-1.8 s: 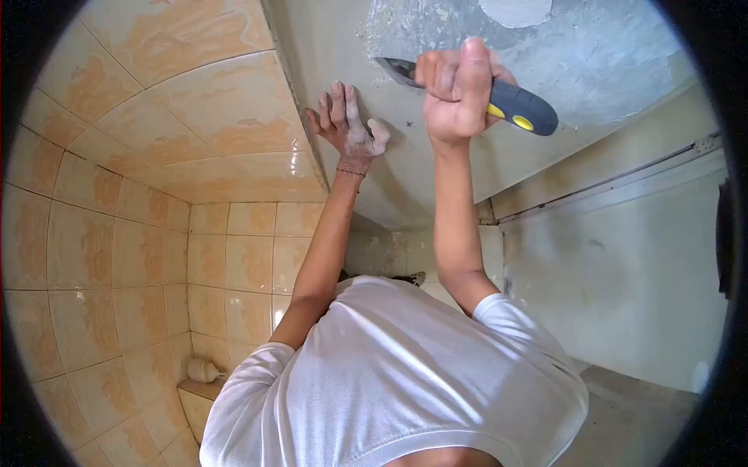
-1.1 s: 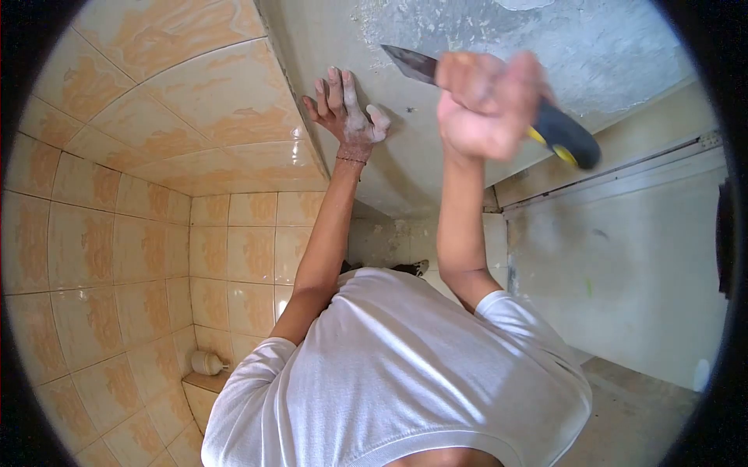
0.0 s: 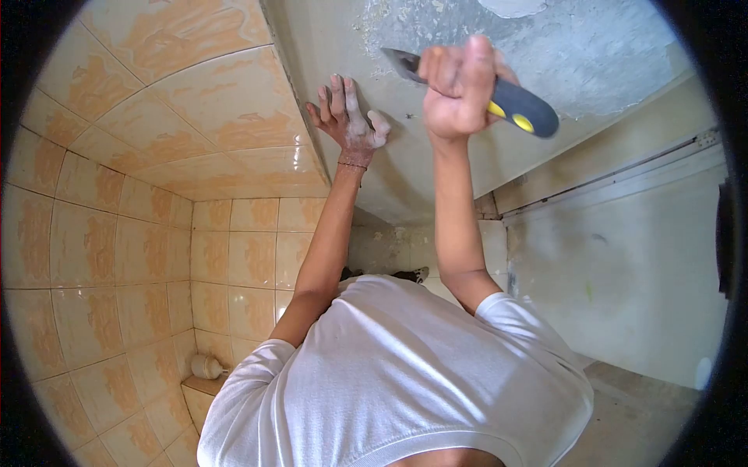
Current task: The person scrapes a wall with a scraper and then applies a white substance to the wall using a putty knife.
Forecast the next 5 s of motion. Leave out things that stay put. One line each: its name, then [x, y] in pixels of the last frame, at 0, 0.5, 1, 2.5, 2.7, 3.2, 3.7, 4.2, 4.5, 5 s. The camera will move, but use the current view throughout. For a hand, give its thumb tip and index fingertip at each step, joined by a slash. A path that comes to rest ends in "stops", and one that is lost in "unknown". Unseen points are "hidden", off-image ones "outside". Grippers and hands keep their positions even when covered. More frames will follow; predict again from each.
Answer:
metal scraper with gray and yellow handle: [473, 86] [471, 99] [493, 104] [459, 77] [466, 65] [479, 89] [457, 76] [456, 101] [455, 98] [466, 96]
right hand: [489, 48]/[471, 83] [484, 68]/[475, 105] [507, 78]/[498, 112] [478, 49]/[466, 84] [475, 42]/[470, 72] [485, 62]/[482, 102] [438, 42]/[450, 80] [427, 69]/[449, 104] [429, 64]/[446, 97] [443, 63]/[466, 98]

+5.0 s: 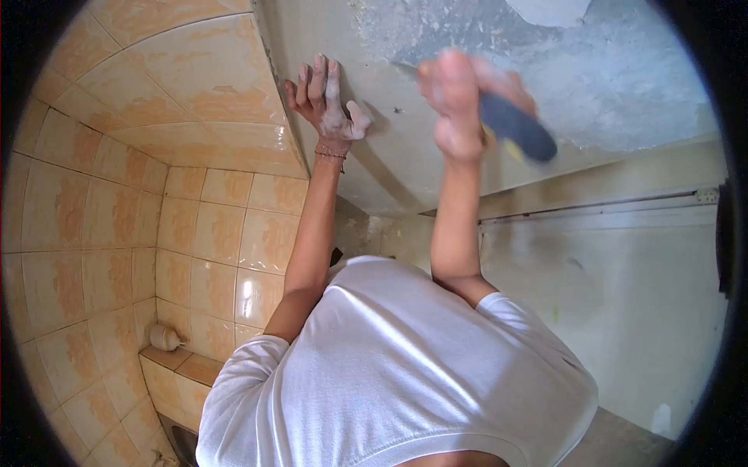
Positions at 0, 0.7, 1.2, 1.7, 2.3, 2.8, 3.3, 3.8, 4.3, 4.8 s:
metal scraper with gray and yellow handle: [470, 103] [460, 101] [452, 98] [487, 116] [459, 110] [449, 92] [455, 101] [488, 137] [471, 104] [481, 93]
right hand: [450, 58]/[469, 104] [449, 67]/[457, 113] [439, 62]/[447, 111] [432, 46]/[441, 95] [419, 67]/[431, 104] [406, 55]/[421, 90] [423, 58]/[442, 103] [443, 76]/[463, 122] [434, 61]/[456, 108] [469, 44]/[465, 93]

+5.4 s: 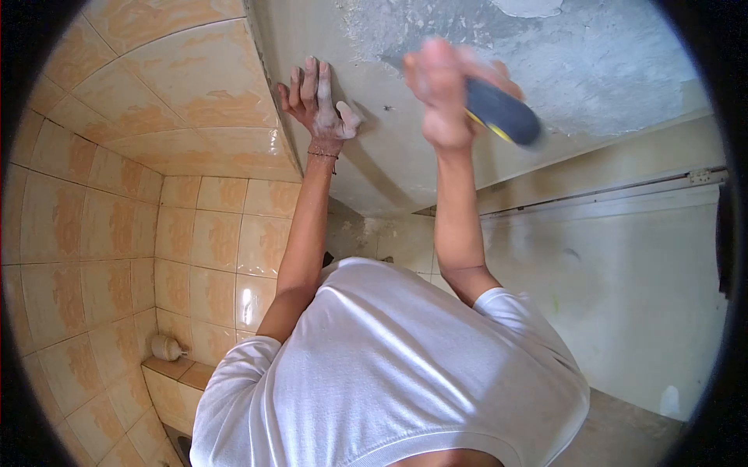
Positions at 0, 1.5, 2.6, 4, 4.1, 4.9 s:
metal scraper with gray and yellow handle: [462, 93] [475, 105] [477, 103] [465, 107] [473, 111] [464, 102]
left hand: [348, 101]/[322, 63] [355, 100]/[332, 61] [357, 104]/[340, 67] stops
right hand: [426, 51]/[424, 79] [485, 67]/[468, 95] [507, 72]/[483, 107] [499, 74]/[472, 114] [497, 70]/[476, 112] [497, 74]/[477, 108]

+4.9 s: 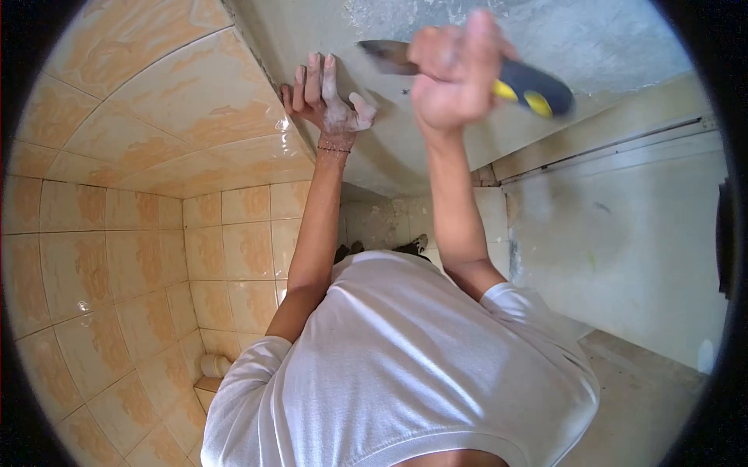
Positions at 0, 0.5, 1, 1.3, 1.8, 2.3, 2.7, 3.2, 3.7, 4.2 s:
metal scraper with gray and yellow handle: [467, 70] [504, 86] [459, 49] [502, 39] [563, 52] [546, 20] [528, 15] outside [590, 48] [574, 26]
right hand: [498, 33]/[483, 74] [527, 51]/[502, 85] [505, 11]/[471, 52] [581, 4]/[520, 56] [642, 43]/[587, 55] outside/[568, 35] [611, 11]/[561, 30] outside/[549, 16] unknown

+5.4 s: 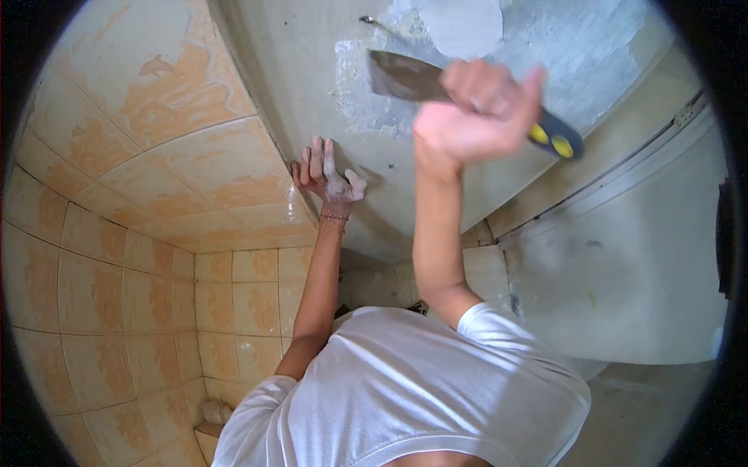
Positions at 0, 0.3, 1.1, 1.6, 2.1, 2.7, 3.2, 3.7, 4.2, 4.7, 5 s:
metal scraper with gray and yellow handle: [479, 99] [475, 99] [490, 107] [480, 112] [435, 118] [423, 130] [456, 142] [397, 128] [445, 155] [433, 140] [412, 138]
right hand: [549, 81]/[502, 110] [540, 77]/[500, 106] [539, 80]/[502, 112] [537, 81]/[502, 121] [471, 80]/[455, 106] [447, 91]/[435, 128] [468, 116]/[459, 141] [396, 104]/[397, 132] [468, 143]/[453, 164] [454, 116]/[440, 144] [405, 108]/[404, 137]

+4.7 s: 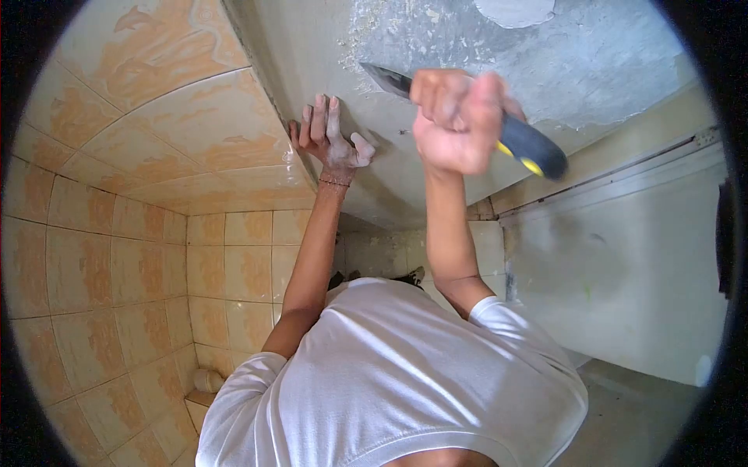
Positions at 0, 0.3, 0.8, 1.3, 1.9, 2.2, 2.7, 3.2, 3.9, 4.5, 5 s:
metal scraper with gray and yellow handle: [467, 112] [441, 106] [483, 111] [469, 115] [434, 103] [462, 104] [478, 135] [438, 107] [459, 128] [471, 127] [426, 101]
right hand: [499, 88]/[474, 118] [437, 69]/[430, 104] [504, 75]/[472, 108] [482, 82]/[465, 113] [447, 58]/[438, 96] [470, 70]/[458, 108] [526, 131]/[486, 156] [431, 77]/[422, 105] [450, 83]/[445, 120] [497, 113]/[476, 143] [415, 81]/[418, 108]

